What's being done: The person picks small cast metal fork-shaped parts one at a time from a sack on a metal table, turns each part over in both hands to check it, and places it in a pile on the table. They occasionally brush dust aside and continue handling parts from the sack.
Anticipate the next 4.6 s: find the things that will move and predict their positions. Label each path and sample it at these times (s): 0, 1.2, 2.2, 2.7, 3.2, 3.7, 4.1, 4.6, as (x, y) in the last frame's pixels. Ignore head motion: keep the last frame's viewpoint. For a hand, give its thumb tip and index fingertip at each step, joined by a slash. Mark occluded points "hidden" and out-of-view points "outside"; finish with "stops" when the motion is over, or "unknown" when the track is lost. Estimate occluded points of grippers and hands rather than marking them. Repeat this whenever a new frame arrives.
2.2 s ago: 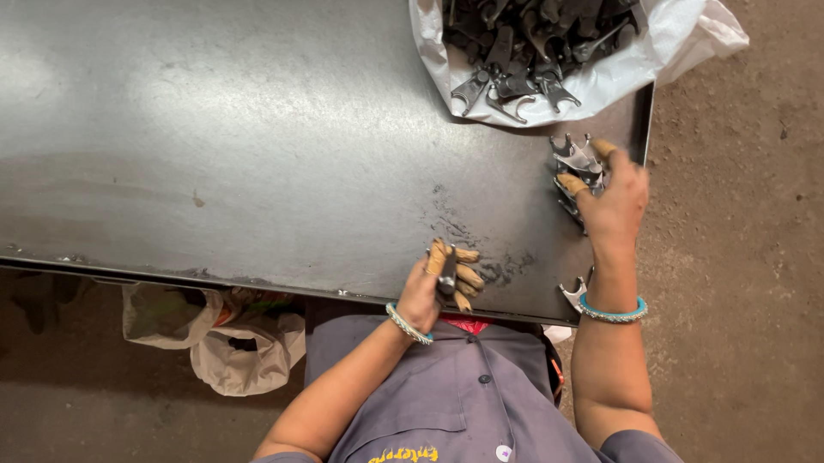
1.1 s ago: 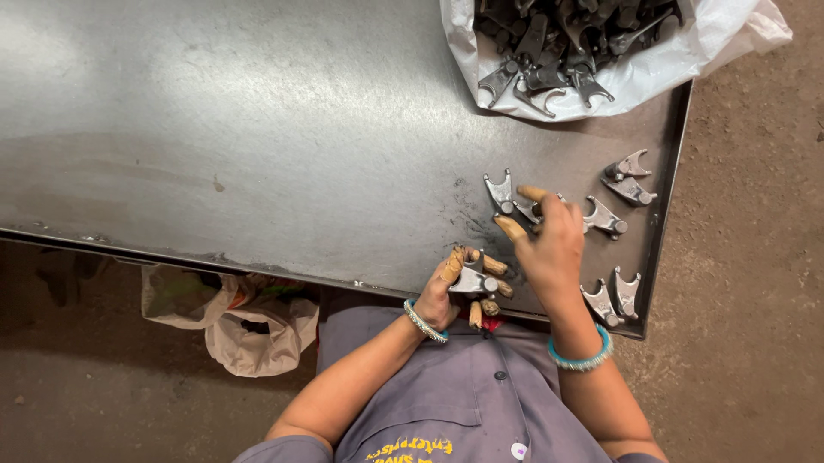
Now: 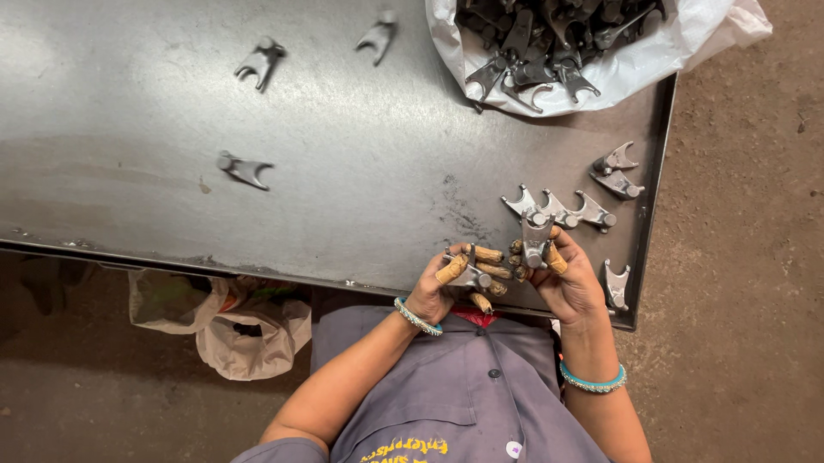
cast metal fork: (469, 275) (460, 266) (442, 263) (432, 260) (446, 265) (439, 260) (440, 260) (434, 252)
cast metal fork: (521, 203) (531, 228) (539, 229) (539, 229) (539, 229) (539, 229) (534, 237) (453, 273)
cast metal fork: (536, 238) (472, 276) (485, 268) (488, 265) (482, 280) hidden hidden hidden
cast metal fork: (559, 211) (559, 211) (550, 213) (568, 209) (534, 253) (472, 281) (488, 276) hidden
left hand: (460, 261)/(484, 253) (457, 254)/(478, 246) (461, 274)/(476, 246) (469, 275)/(486, 245) (449, 263)/(494, 248) (450, 247)/(488, 254) (446, 243)/(492, 249) (439, 245)/(483, 258)
right hand: (549, 250)/(540, 231) (525, 243)/(555, 225) (549, 230)/(563, 209) (567, 222)/(586, 202) (555, 257)/(553, 227) (520, 260)/(540, 239) (528, 248)/(556, 232) (545, 238)/(566, 220)

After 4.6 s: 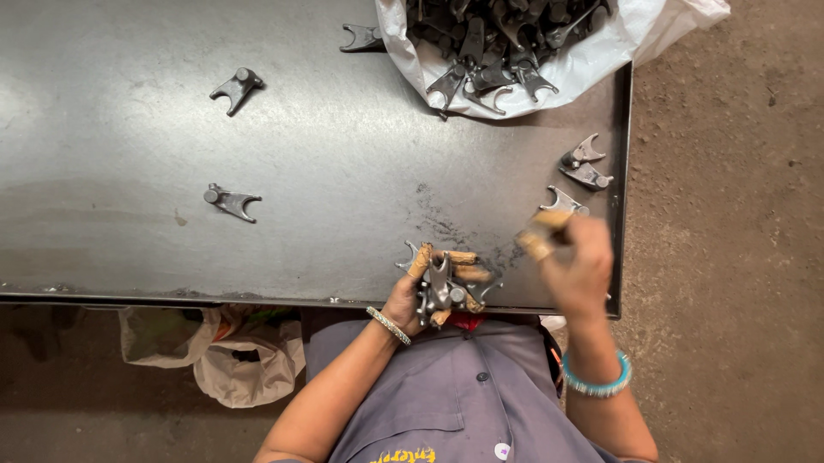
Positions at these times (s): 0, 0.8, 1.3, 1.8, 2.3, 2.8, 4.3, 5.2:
cast metal fork: (417, 260) (416, 270) (419, 269) (421, 271) stops
cast metal fork: (563, 203) (563, 203) (563, 203) (563, 203) (552, 214) (475, 262) (440, 271) (443, 272)
cast metal fork: (586, 175) (586, 175) (586, 175) (586, 175) (586, 175) (586, 175) (586, 178) (557, 210)
left hand: (421, 252)/(467, 261) (415, 246)/(461, 253) (416, 238)/(467, 244) (417, 244)/(466, 248) (419, 242)/(468, 247) (421, 239)/(461, 238) (410, 251)/(441, 247) (411, 251)/(443, 247)
right hand: (523, 236)/(541, 216) (487, 294)/(485, 268) (535, 247)/(545, 238) (498, 247)/(514, 231) (545, 228)/(576, 213) (491, 279)/(507, 255) (573, 190)/(608, 154) (557, 229)/(576, 211)

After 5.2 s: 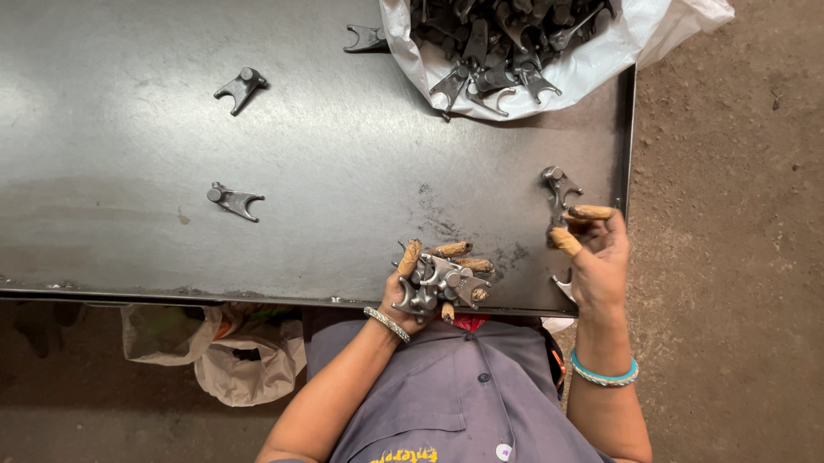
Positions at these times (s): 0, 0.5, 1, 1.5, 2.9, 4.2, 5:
cast metal fork: (427, 275) (429, 275) (430, 276) (430, 278) (431, 277) (436, 278) (248, 301)
cast metal fork: (559, 212) (556, 221) (542, 224) (542, 225) (509, 213) stops
cast metal fork: (560, 183) (560, 183) (560, 183) (560, 183) (565, 208) (566, 213) hidden
left hand: (412, 252)/(445, 248) (412, 248)/(451, 249) (412, 247)/(450, 247) (413, 245)/(457, 245) (413, 247)/(463, 249) (418, 236)/(474, 242) (184, 298)/(229, 244)
right hand: (558, 231)/(578, 213) (583, 229)/(567, 225) (570, 234)/(562, 225) (541, 240)/(577, 231) (594, 207)/(599, 183) (577, 218)/(589, 194) (550, 199)/(555, 183)

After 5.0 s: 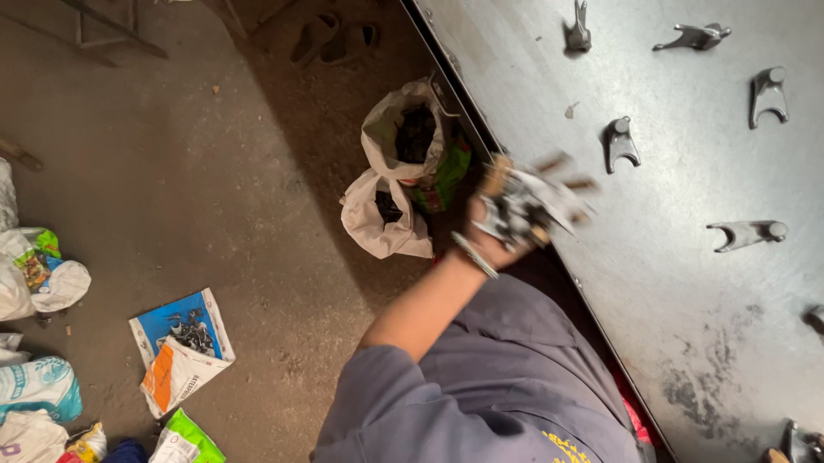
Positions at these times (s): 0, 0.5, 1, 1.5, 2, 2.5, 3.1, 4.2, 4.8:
cast metal fork: (521, 206) (375, 114) hidden hidden hidden hidden hidden hidden hidden
cast metal fork: (621, 144) (621, 144) (621, 144) (621, 144) (621, 144) (620, 148) (620, 152) hidden (747, 330)
cast metal fork: (695, 37) (695, 37) (695, 37) (695, 37) (707, 34) (769, 119) (721, 302) stops
cast metal fork: outside outside outside outside outside outside outside (807, 288) hidden
cast metal fork: (578, 28) (578, 28) (578, 28) (574, 29) (643, 45) (665, 143) (693, 269) stops
cast metal fork: (769, 96) (769, 96) (769, 96) (769, 96) (769, 96) (755, 162) (695, 327) stops
cast metal fork: (747, 234) (747, 234) (747, 234) (747, 234) (747, 234) (744, 229) (722, 356) stops
cast metal fork: (815, 319) (815, 319) (815, 319) (815, 319) (815, 319) (815, 319) (808, 312) (698, 399) (685, 405)
left hand: (497, 155)/(568, 161) (340, 86)/(362, 71) (404, 95)/(393, 93) (561, 112)/outside (595, 111)/(694, 10) (648, 184)/(756, 132) (616, 200)/(652, 128) (750, 288)/(788, 276) outside

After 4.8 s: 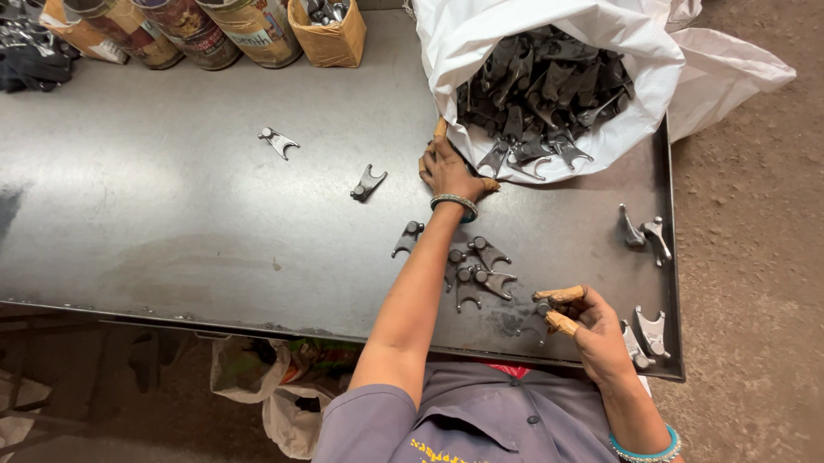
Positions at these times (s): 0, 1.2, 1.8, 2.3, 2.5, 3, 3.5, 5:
cast metal fork: (466, 288) (466, 288) (466, 288) (466, 288) (466, 288) (466, 288) (466, 289) (493, 282)
cast metal fork: (537, 315) (528, 305) (525, 306) (517, 306) (516, 305) (541, 289) hidden hidden
cast metal fork: (278, 141) (305, 148) (435, 233) (417, 240) stops
left hand: (503, 177)/(439, 125) (333, 149)/(302, 124) (446, 275)/(436, 240) (487, 307)/(493, 303) (485, 307)/(489, 304) (465, 313)/(460, 296) (466, 312)/(451, 280) (431, 283)/(402, 239)
right hand: (552, 318)/(553, 301) (550, 314)/(549, 285) (549, 309)/(542, 286) (542, 303)/(530, 292) (540, 308)/(530, 303) (527, 311)/(537, 295) (496, 301)/(493, 279) (484, 298)/(495, 273)

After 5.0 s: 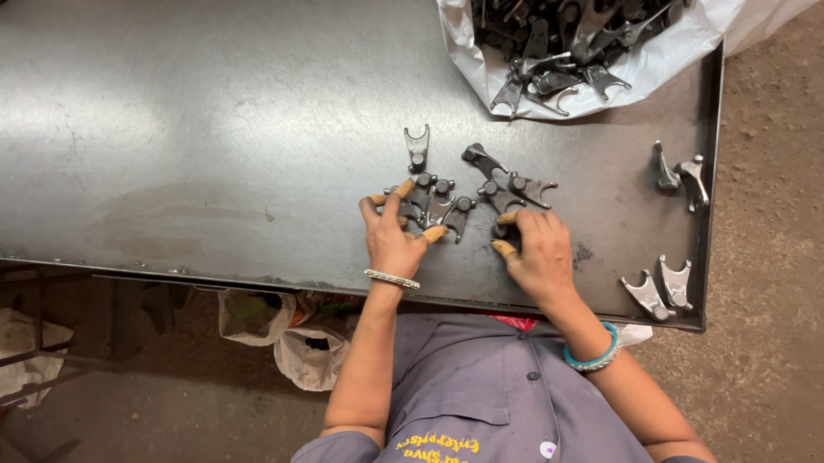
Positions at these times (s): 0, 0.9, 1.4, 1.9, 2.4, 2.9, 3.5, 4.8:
cast metal fork: (498, 197) (498, 197) (498, 197) (498, 197) (498, 197) (498, 197) (537, 231) (516, 265)
cast metal fork: (532, 189) (532, 189) (536, 193) (581, 226) (581, 238) (579, 164) hidden hidden
cast metal fork: (505, 231) (531, 265) hidden hidden hidden hidden hidden hidden
left hand: (437, 231)/(405, 185) (454, 249)/(427, 203) (470, 257)/(453, 211) (496, 264)/(481, 216) (498, 271)/(478, 243) (503, 273)/(490, 247) (507, 275)/(489, 250) (504, 270)/(494, 259)
right hand: (494, 247)/(506, 221) (534, 248)/(530, 236) (523, 210)/(532, 184) (570, 241)/(585, 220) (602, 238)/(593, 212) (571, 216)/(579, 182) (558, 247)/(565, 214) (549, 267)/(548, 230)

